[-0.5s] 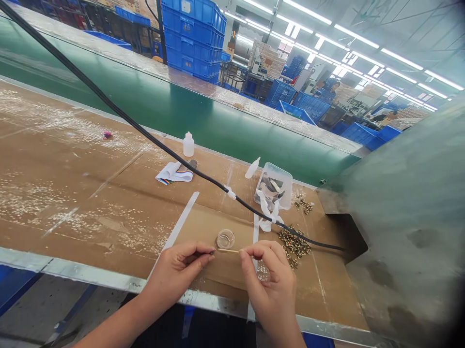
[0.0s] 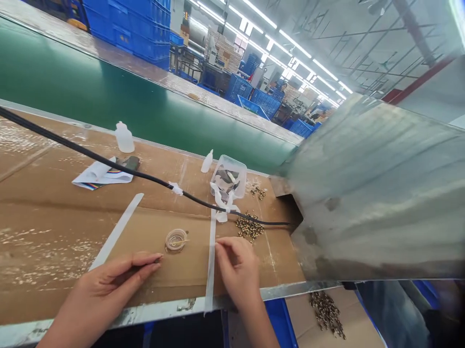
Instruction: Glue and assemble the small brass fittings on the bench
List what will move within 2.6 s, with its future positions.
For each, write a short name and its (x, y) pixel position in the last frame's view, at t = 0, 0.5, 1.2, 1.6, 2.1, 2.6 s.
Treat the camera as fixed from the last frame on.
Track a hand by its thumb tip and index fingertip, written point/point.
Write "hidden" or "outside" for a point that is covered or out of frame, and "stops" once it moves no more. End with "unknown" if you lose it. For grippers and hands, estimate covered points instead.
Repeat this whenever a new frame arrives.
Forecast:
small dark fitting insert: (163, 257) (170, 269) (170, 274) (171, 278) (171, 279) (171, 286)
small brass fitting: hidden hidden (211, 258) (181, 275) (175, 279) (176, 283)
left hand: (155, 268)/(158, 258) (166, 278)/(170, 271) (166, 282)/(172, 278) (165, 283)/(172, 282) (165, 283)/(175, 281) (159, 290)/(172, 287)
right hand: (221, 246)/(216, 245) (238, 241)/(234, 239) (213, 258)/(210, 253) (182, 278)/(184, 280) (180, 281)/(175, 286) (180, 285)/(178, 292)

